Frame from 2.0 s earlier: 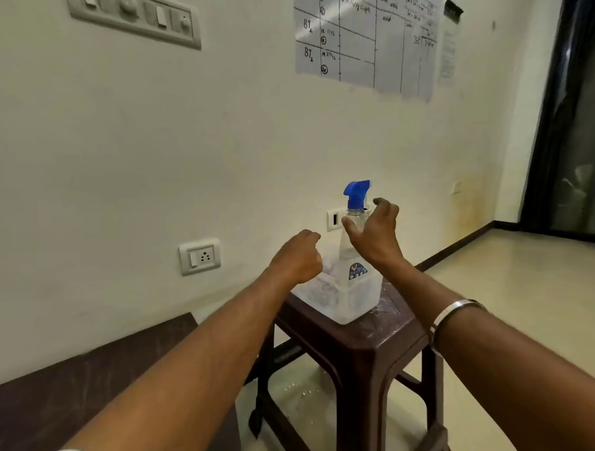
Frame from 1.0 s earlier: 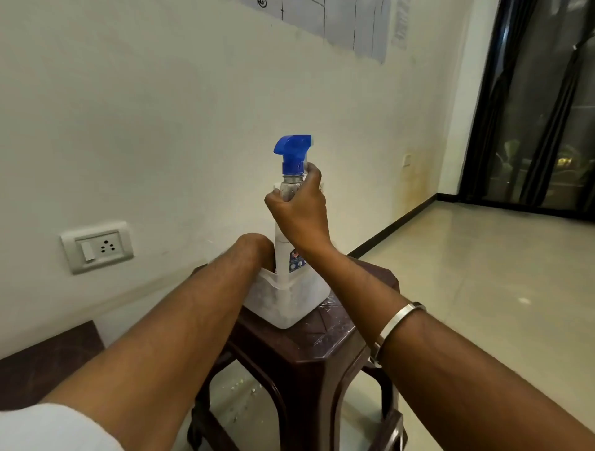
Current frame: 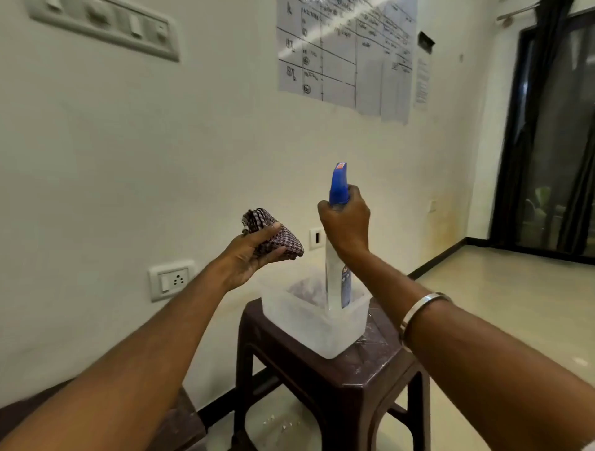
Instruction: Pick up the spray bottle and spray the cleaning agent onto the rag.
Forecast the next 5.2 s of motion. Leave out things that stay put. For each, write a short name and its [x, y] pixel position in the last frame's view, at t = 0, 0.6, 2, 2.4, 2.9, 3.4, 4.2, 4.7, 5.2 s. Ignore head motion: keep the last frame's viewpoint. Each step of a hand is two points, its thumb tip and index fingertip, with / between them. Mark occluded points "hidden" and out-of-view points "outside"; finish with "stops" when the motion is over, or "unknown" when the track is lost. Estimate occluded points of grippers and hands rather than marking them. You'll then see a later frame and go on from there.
clear spray bottle with blue nozzle: [338, 251] [281, 221] [167, 399] [163, 408] [140, 441] [173, 426] [191, 394] [250, 258] [339, 223]
checkered rag: [273, 235] [202, 233] [100, 272] [102, 269] [97, 273] [90, 277] [111, 277] [204, 243] [279, 240]
left hand: [280, 229]/[281, 234] [189, 226]/[205, 224] [68, 264]/[106, 260] [67, 261]/[106, 257] [60, 264]/[103, 261] [48, 268]/[94, 263] [73, 268]/[112, 264] [185, 231]/[204, 232] [268, 228]/[281, 229]
right hand: [321, 204]/[331, 197] [242, 135]/[256, 141] [114, 303]/[119, 317] [119, 316]/[120, 333] [67, 356]/[76, 370] [117, 340]/[124, 352] [142, 297]/[147, 310] [224, 163]/[235, 181] [329, 142]/[342, 148]

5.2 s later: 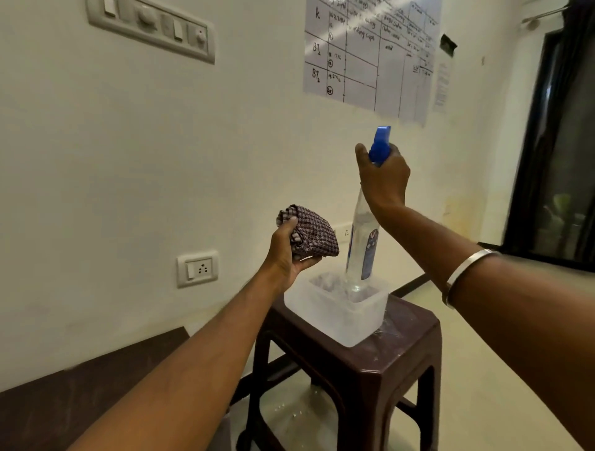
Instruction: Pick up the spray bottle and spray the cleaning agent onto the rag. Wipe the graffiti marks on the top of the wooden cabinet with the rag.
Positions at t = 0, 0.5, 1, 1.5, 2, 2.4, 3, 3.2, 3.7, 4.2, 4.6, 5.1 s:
clear spray bottle with blue nozzle: [366, 219] [362, 264] [359, 270] [359, 261] [359, 261] hidden hidden hidden hidden hidden hidden hidden
checkered rag: [309, 233] [319, 256] [310, 258] [253, 262] [167, 320] [171, 339] [189, 332] [171, 317] [167, 330] [165, 334] stops
left hand: [299, 222]/[310, 223] [310, 246]/[317, 248] [300, 249]/[309, 249] [254, 261]/[258, 255] [159, 320]/[175, 313] [99, 430]/[102, 415] outside/[75, 421] outside/[75, 421] outside/[77, 423] stops
right hand: [360, 144]/[371, 150] [351, 207]/[368, 205] [343, 224]/[374, 215] [287, 247]/[304, 226] [180, 305]/[178, 303] [173, 323]/[181, 314] [185, 318]/[188, 307] [175, 314]/[169, 306] [158, 336]/[166, 335] [154, 339]/[164, 332] [150, 342]/[159, 332] [154, 344]/[162, 334]

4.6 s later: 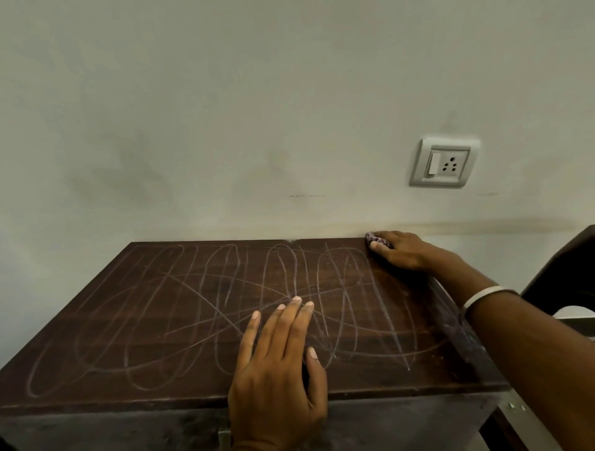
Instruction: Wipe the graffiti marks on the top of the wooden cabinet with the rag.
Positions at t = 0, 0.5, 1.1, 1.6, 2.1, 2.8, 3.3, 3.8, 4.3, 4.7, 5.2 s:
checkered rag: [381, 242] [384, 244] [389, 250] [401, 268] [398, 263] [399, 268] [410, 283] [416, 294] [417, 292] [439, 329] [432, 318]
right hand: [369, 241]/[372, 235] [373, 245]/[375, 238] [376, 251]/[381, 241] [390, 271]/[391, 256] [386, 266]/[388, 251] [388, 271]/[390, 256] [400, 291]/[400, 271] [407, 303]/[408, 279] [405, 297]/[407, 275] [429, 340]/[428, 307] [419, 327]/[423, 298]

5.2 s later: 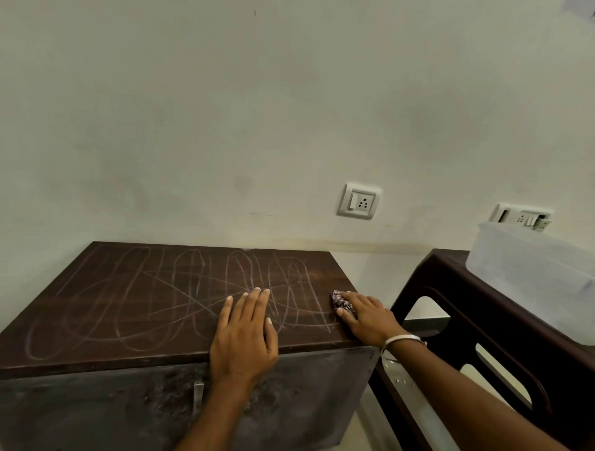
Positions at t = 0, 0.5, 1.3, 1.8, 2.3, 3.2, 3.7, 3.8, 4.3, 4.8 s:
checkered rag: [346, 303] [358, 315] [341, 320] [351, 322] [341, 316] [342, 305] [309, 300] [324, 298] [312, 293] [332, 290]
left hand: [268, 322]/[264, 296] [268, 321]/[263, 296] [268, 322]/[263, 296] [259, 322]/[253, 298] [250, 317]/[243, 296] [253, 316]/[245, 294] [252, 316]/[246, 293] [252, 315]/[246, 292] [253, 317]/[247, 293] [250, 321]/[244, 290]
right hand: [338, 308]/[341, 291] [340, 317]/[341, 298] [315, 324]/[314, 304] [324, 320]/[326, 303] [320, 316]/[324, 297] [319, 303]/[322, 288] [285, 302]/[288, 285] [300, 300]/[303, 284] [285, 294]/[289, 277] [310, 289]/[314, 276]

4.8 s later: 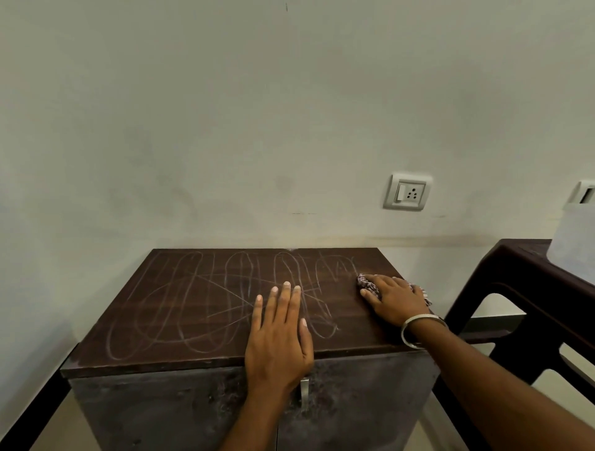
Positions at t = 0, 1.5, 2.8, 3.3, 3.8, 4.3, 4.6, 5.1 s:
checkered rag: [385, 288] [350, 275] [365, 269] [367, 267] [345, 262] [361, 259] [333, 255] [346, 253]
right hand: [361, 288]/[364, 274] [327, 277]/[328, 264] [340, 268]/[346, 257] [345, 266]/[350, 255] [322, 263]/[329, 253] [343, 260]/[352, 251] [317, 258]/[324, 247] [327, 254]/[335, 243]

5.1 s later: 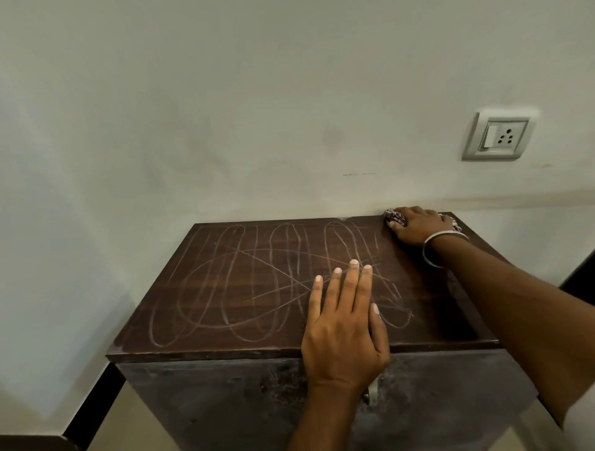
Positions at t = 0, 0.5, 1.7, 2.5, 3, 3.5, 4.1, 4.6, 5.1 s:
checkered rag: [413, 220] [409, 218] [375, 230] [386, 238] [407, 246] [433, 251] [405, 262] [437, 266] [445, 275]
right hand: [389, 222]/[398, 209] [393, 221]/[400, 210] [359, 235]/[361, 218] [369, 241]/[369, 227] [384, 248]/[385, 232] [414, 253]/[414, 234] [389, 267]/[385, 247] [409, 269]/[406, 250] [426, 281]/[422, 258]

